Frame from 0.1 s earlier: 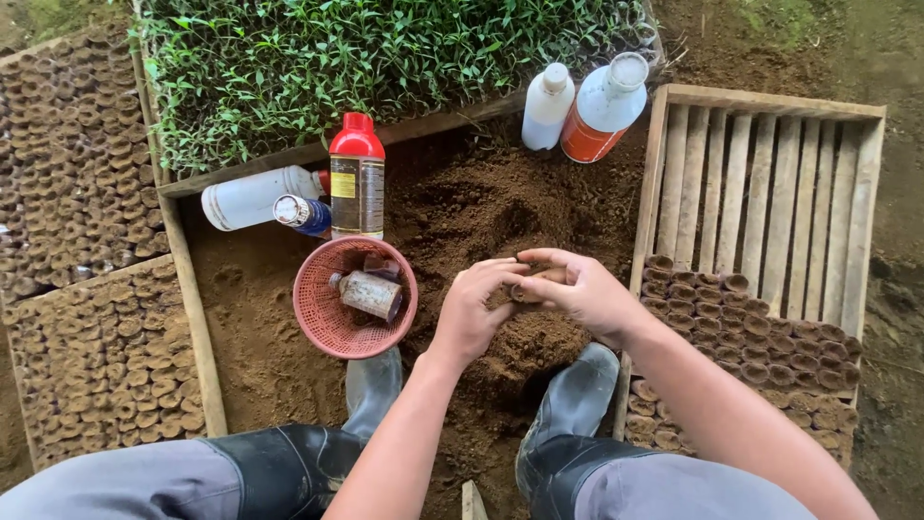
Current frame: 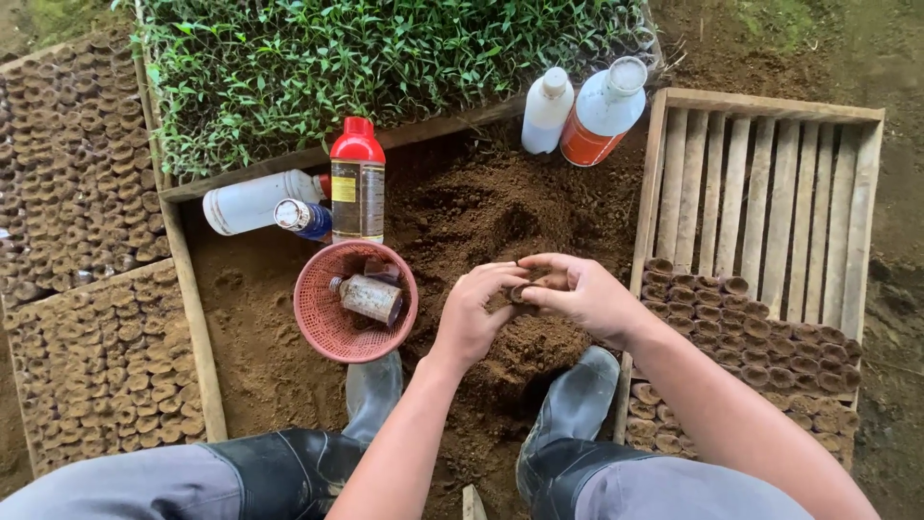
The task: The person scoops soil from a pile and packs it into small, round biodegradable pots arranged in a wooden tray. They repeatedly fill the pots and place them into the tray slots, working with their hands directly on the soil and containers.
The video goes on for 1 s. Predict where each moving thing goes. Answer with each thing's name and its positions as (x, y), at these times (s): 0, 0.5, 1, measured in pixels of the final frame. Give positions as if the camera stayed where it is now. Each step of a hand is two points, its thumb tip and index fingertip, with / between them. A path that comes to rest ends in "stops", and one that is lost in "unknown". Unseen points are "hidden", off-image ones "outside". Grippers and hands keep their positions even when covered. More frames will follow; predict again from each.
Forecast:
right hand: (522, 295)/(519, 262) (514, 294)/(514, 257) (535, 281)/(527, 259)

